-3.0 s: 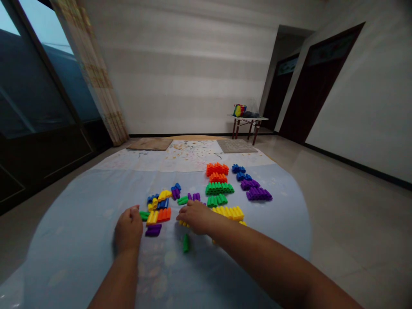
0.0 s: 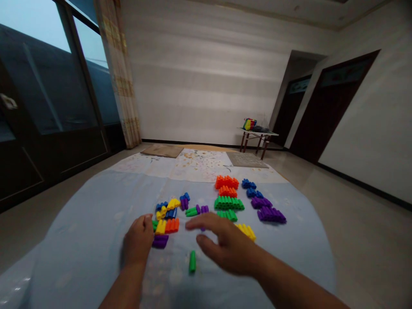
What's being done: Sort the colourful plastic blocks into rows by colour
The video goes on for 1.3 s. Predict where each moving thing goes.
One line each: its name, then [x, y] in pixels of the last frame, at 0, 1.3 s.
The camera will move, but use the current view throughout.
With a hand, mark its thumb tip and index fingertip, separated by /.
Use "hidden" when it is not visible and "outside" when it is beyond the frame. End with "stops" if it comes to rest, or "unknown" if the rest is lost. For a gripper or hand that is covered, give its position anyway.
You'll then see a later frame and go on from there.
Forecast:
right hand: [201, 242]/[190, 230] [213, 211]/[209, 210]

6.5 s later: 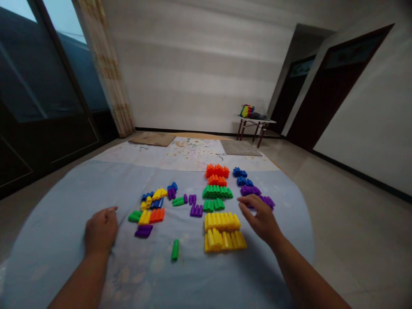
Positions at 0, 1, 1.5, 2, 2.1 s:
wide purple ridged block: [196, 210] [251, 197] [255, 198] stops
right hand: [242, 207]/[238, 203] [246, 197]/[239, 184] [261, 204]/[251, 191] [217, 205]/[211, 196] [212, 206]/[207, 197]

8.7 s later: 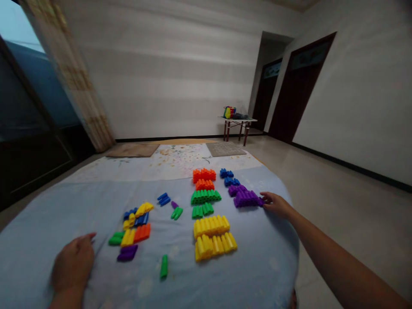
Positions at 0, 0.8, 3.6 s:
right hand: [263, 205]/[257, 195] [140, 257]/[131, 250] [250, 184]/[246, 183]

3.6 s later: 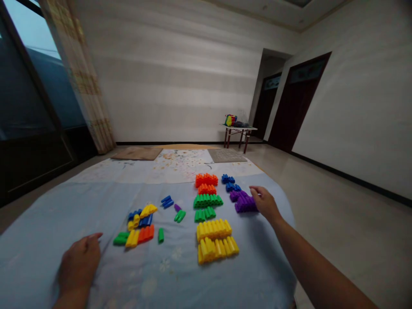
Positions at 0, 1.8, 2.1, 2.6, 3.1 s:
green double block: [180, 216] [180, 216] [177, 227] [209, 190] [201, 198]
right hand: [253, 190]/[249, 188] [193, 215]/[184, 207] [181, 230]/[172, 224] [211, 197]/[205, 187] [206, 202]/[197, 193]

